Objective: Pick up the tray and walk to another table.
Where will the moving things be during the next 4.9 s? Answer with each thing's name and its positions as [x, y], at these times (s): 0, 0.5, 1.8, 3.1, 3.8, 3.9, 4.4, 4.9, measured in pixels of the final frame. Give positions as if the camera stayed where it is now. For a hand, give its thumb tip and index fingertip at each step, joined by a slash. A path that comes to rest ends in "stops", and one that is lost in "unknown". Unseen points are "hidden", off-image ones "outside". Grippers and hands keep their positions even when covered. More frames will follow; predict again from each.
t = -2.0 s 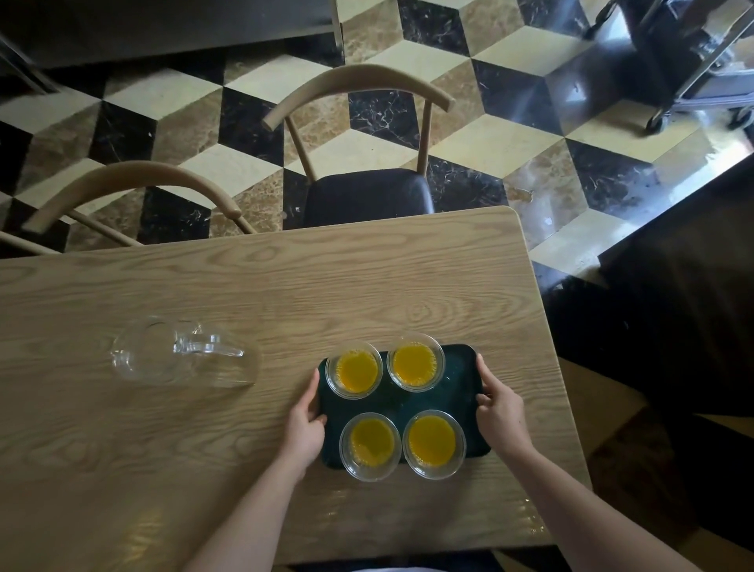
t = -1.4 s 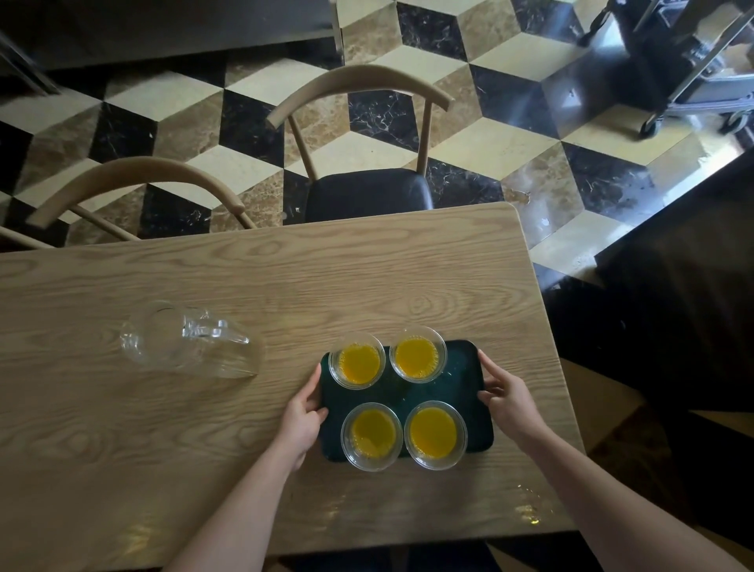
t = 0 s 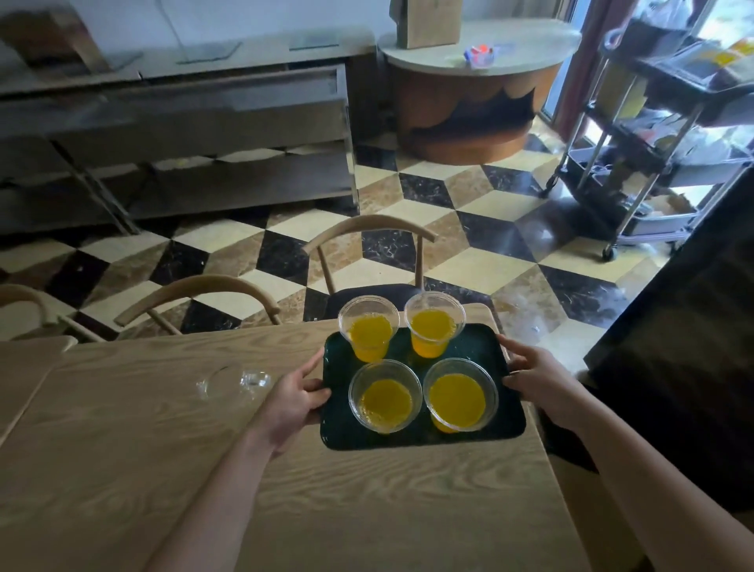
dark green tray with four juice cups: [421, 384] [432, 312] outside [391, 136] hidden hidden hidden hidden
left hand: [327, 391]/[323, 350] [309, 326]/[318, 285] outside outside unknown
right hand: [506, 385]/[494, 336] [553, 306]/[520, 266] outside outside/[705, 20] outside outside unknown

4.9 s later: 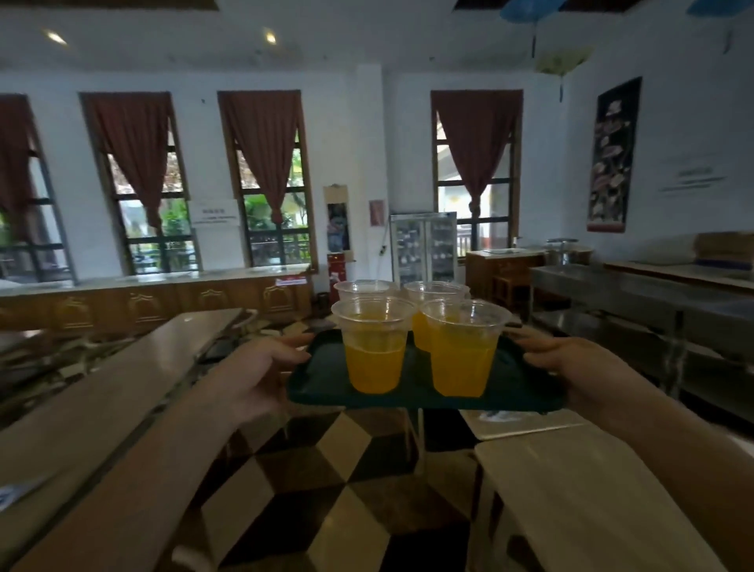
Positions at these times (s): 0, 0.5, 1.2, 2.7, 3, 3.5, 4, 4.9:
dark green tray with four juice cups: [422, 369] [335, 344] [349, 293] [320, 264] [328, 256] [336, 255] [332, 247] [341, 244]
left hand: [309, 364]/[325, 339] [242, 342]/[253, 326] [295, 295]/[303, 286] [291, 261]/[294, 258] [303, 254]/[306, 251] [313, 253]/[316, 251] [312, 246]/[316, 243] [324, 243]/[328, 240]
right hand: [529, 360]/[510, 345] [414, 329]/[394, 325] [397, 283]/[389, 281] [347, 258]/[345, 257] [355, 251]/[350, 249] [357, 251]/[354, 249] [350, 245]/[348, 243] [357, 243]/[354, 241]

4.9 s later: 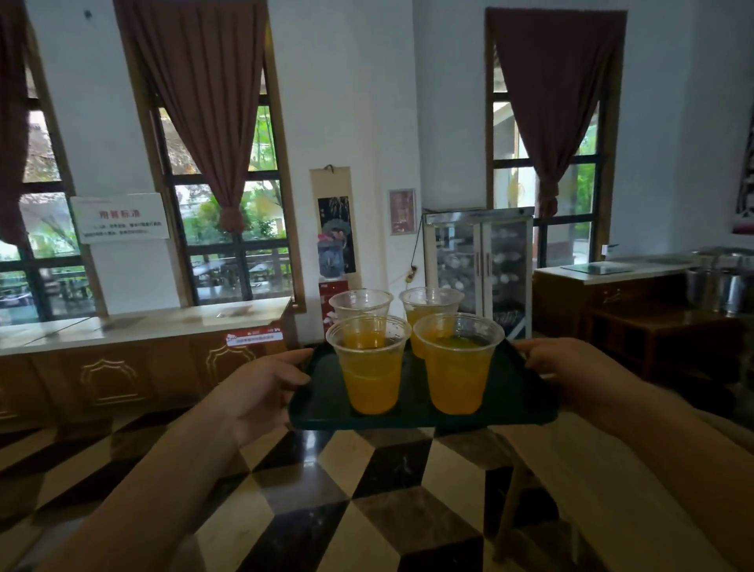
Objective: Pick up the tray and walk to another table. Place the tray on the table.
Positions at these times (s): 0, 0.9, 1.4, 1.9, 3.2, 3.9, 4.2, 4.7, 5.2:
dark green tray with four juice cups: [419, 384] [494, 306] [533, 300] [627, 305] outside [742, 409] [717, 449] [679, 509] [676, 534]
left hand: [309, 383]/[330, 355] [433, 297]/[445, 285] [483, 287]/[499, 279] [570, 290]/[587, 281] [697, 307]/[717, 298] [677, 381]/[693, 373] [657, 416]/[672, 409] [623, 465]/[634, 465] [619, 492]/[639, 487]
right hand: [528, 373]/[501, 355] [565, 313]/[549, 296] [602, 314]/[587, 300] [722, 325]/[692, 307] outside outside outside [752, 566]/outside outside

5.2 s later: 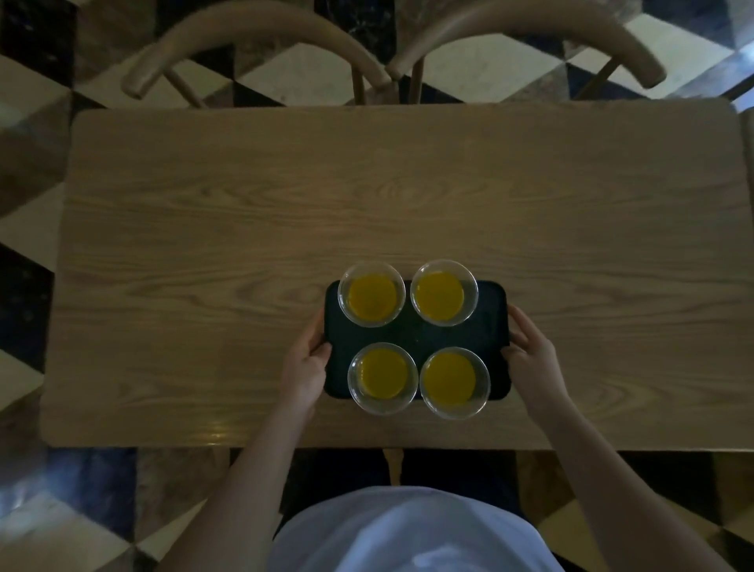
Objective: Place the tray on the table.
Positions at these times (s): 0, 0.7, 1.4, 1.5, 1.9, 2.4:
dark green tray with four juice cups: [417, 340] [409, 281] [402, 281] [401, 286] stops
left hand: [328, 347]/[329, 308] [322, 292]/[326, 249] [318, 293]/[317, 255] [318, 299]/[318, 259] [318, 301]/[313, 264] [312, 295]/[303, 267]
right hand: [506, 355]/[497, 304] [496, 295]/[489, 249] [492, 293]/[487, 248] [492, 298]/[489, 253] [495, 308]/[491, 262] [502, 295]/[511, 269]

